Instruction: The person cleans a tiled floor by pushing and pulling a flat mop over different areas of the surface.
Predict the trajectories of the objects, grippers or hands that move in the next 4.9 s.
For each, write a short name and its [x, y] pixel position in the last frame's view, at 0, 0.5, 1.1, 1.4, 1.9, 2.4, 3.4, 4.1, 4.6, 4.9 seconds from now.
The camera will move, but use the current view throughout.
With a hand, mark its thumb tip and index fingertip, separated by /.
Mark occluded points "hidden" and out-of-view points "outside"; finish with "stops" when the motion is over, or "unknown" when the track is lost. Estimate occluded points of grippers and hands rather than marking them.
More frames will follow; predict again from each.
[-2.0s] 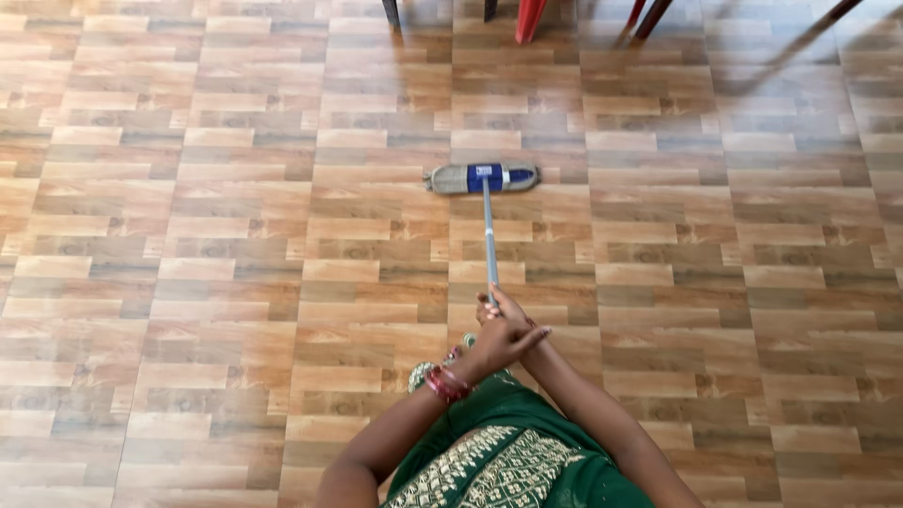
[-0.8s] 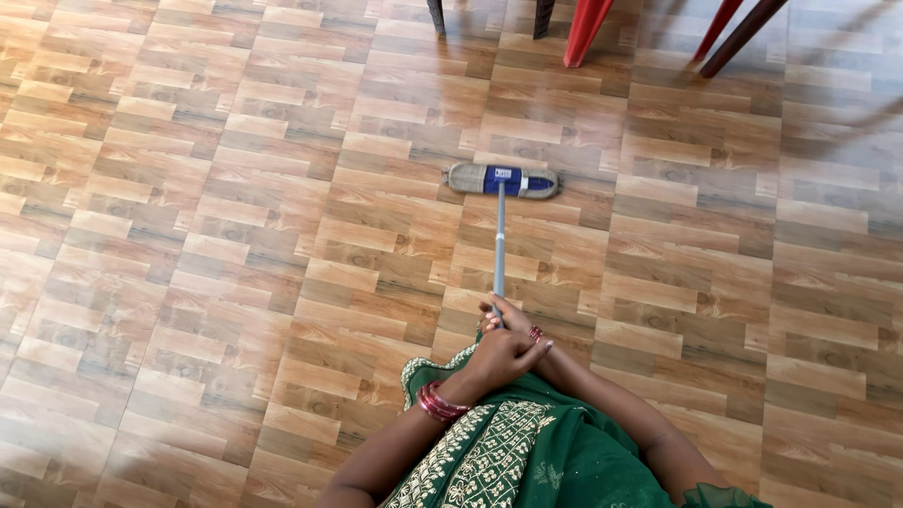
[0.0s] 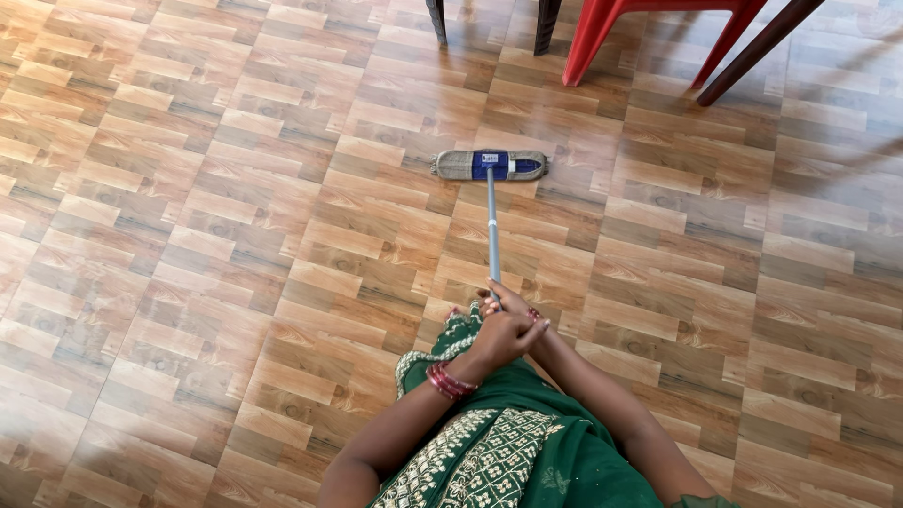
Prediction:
flat mop with blue-grey head and grey handle: [491, 171] [478, 138] [462, 88] [463, 79] [474, 16] [482, 0] [479, 206] [418, 202] [376, 172] [400, 187]
left hand: [544, 327]/[525, 343] [558, 289]/[551, 298] [556, 216]/[541, 237] [577, 201]/[557, 220] [576, 120]/[562, 140] [581, 93]/[572, 116] [687, 207]/[688, 241] [597, 181]/[607, 204] [501, 163]/[518, 183] [517, 204]/[531, 219]
right hand: [487, 279]/[479, 290] [495, 255]/[490, 269] [495, 203]/[488, 216] [505, 192]/[500, 204] [506, 123]/[504, 139] [508, 105]/[508, 121] [551, 261]/[558, 272] [501, 239]/[510, 250] [467, 206]/[477, 222] [508, 218]/[514, 235]

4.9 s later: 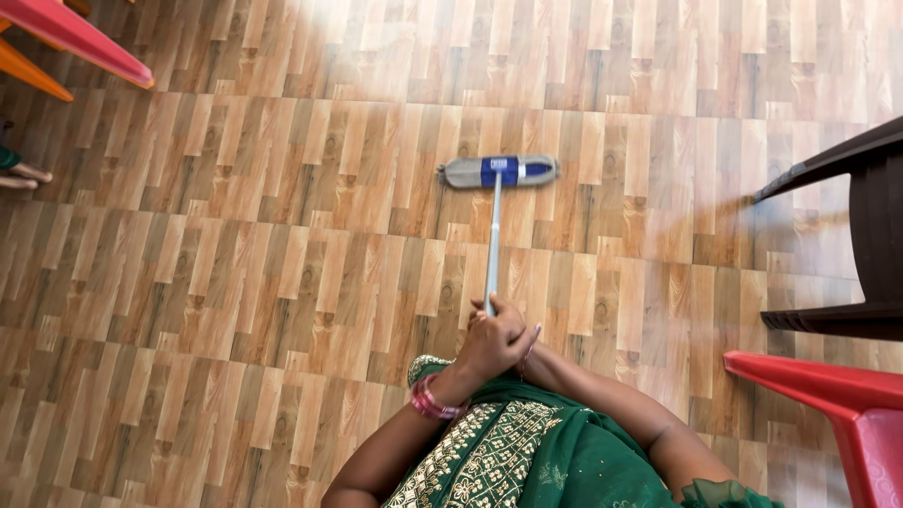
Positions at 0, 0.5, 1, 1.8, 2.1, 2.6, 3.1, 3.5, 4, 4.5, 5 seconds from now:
flat mop with blue-grey head and grey handle: [498, 178] [492, 155] [470, 74] [441, 41] outside outside outside outside outside outside outside
left hand: [503, 302]/[493, 319] [488, 277]/[463, 293] [507, 220]/[495, 237] [479, 155]/[469, 175] [493, 104]/[482, 125] [504, 58]/[494, 81] [500, 16]/[487, 41] outside/[469, 21] outside outside outside
right hand: [491, 296]/[475, 304] [490, 279]/[472, 292] [471, 193]/[453, 205] [461, 164]/[445, 172] [468, 110]/[454, 120] [473, 81]/[457, 94] [459, 60]/[444, 70] [446, 22]/[435, 31] outside/[406, 2] outside outside

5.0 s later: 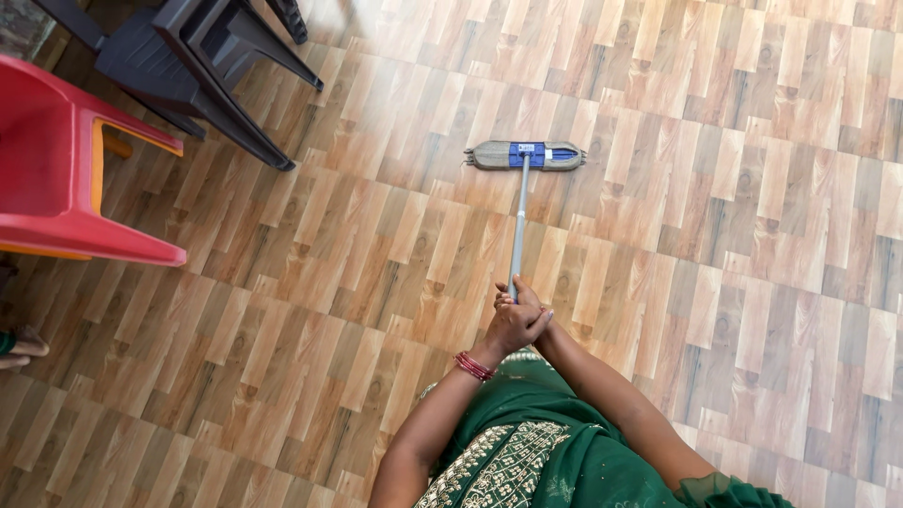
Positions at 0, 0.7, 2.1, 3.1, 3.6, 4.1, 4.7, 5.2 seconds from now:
flat mop with blue-grey head and grey handle: [526, 161] [538, 133] [511, 14] outside outside outside outside outside
left hand: [550, 312]/[537, 324] [546, 266]/[529, 286] [508, 138]/[494, 150] [543, 8]/[523, 25] outside outside outside outside
right hand: [514, 270]/[496, 283] [499, 253]/[485, 264] [487, 123]/[471, 129] [519, 43]/[503, 48] outside/[512, 1] outside outside outside

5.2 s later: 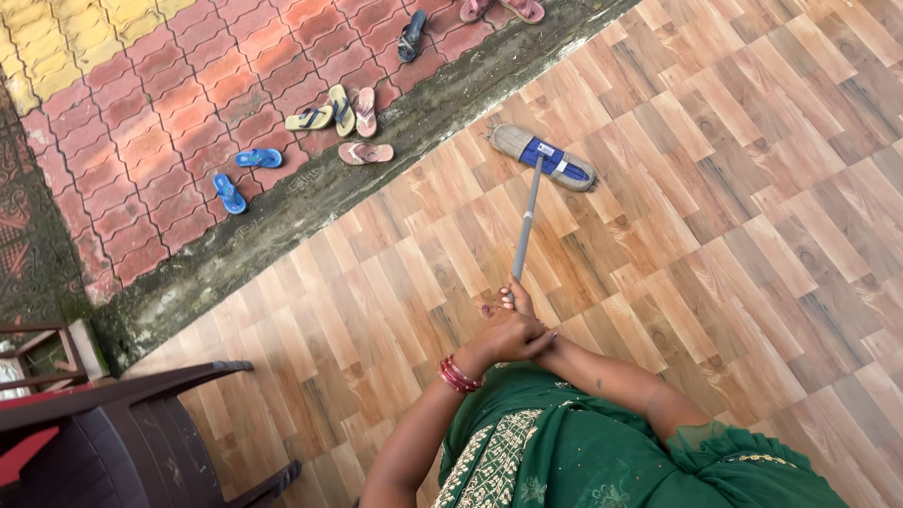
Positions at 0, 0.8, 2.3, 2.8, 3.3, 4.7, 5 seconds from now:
flat mop with blue-grey head and grey handle: [540, 161] [544, 98] [613, 32] [629, 21] outside outside outside
left hand: [552, 336]/[535, 342] [517, 248]/[499, 254] [510, 159]/[494, 164] [525, 100]/[503, 108] [555, 74]/[531, 81] outside outside
right hand: [506, 275]/[503, 295] [499, 210]/[490, 227] [516, 137]/[497, 143] [518, 119]/[501, 124] [548, 87]/[532, 92] outside outside

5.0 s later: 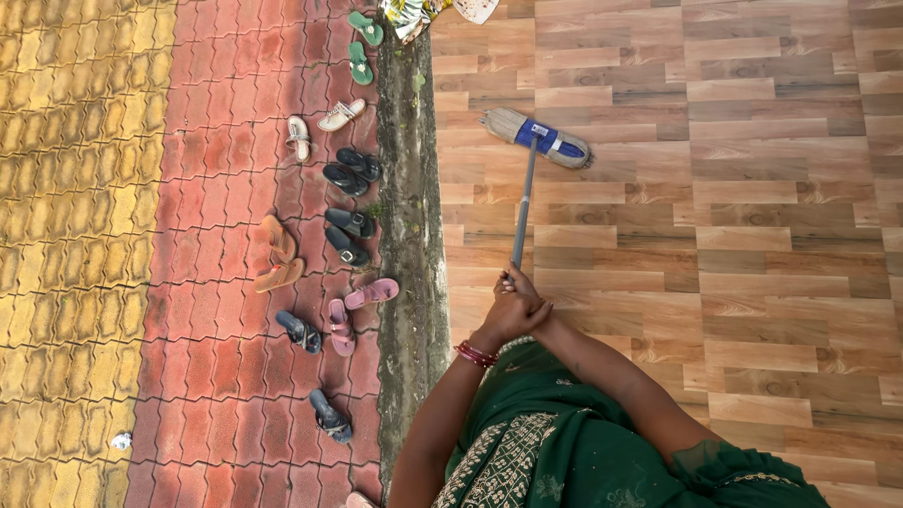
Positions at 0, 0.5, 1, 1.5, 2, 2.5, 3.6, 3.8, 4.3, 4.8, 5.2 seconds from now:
flat mop with blue-grey head and grey handle: [535, 141] [545, 124] [538, 65] [519, 21] [507, 3] outside outside outside outside outside outside
left hand: [549, 307]/[532, 320] [554, 275]/[540, 295] [547, 215]/[532, 229] [511, 172]/[494, 186] [486, 139]/[471, 154] [483, 75]/[468, 85] outside outside outside outside outside
right hand: [509, 283]/[497, 280] [510, 262]/[495, 275] [511, 205]/[498, 205] [468, 197]/[465, 178] [455, 180]/[449, 172] [462, 89]/[459, 91] outside outside/[525, 0] outside/[498, 2] outside outside

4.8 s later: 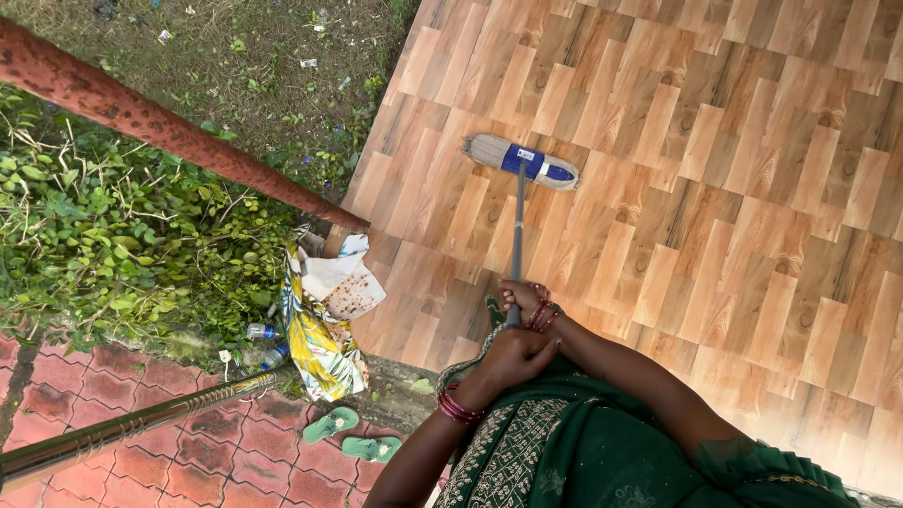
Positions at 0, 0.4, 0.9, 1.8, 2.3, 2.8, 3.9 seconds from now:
flat mop with blue-grey head and grey handle: [522, 167] [552, 91] [577, 64] outside outside outside outside
left hand: [555, 345]/[538, 357] [570, 236]/[554, 252] [596, 207]/[580, 229] [562, 151]/[546, 166] [540, 128]/[524, 147] [543, 106]/[529, 122] [582, 32]/[569, 49]
right hand: [496, 279]/[506, 286] [527, 188]/[526, 206] [556, 246]/[543, 240] [512, 159]/[505, 139] [506, 154]/[496, 127] [501, 108]/[496, 93] [539, 68]/[531, 62]

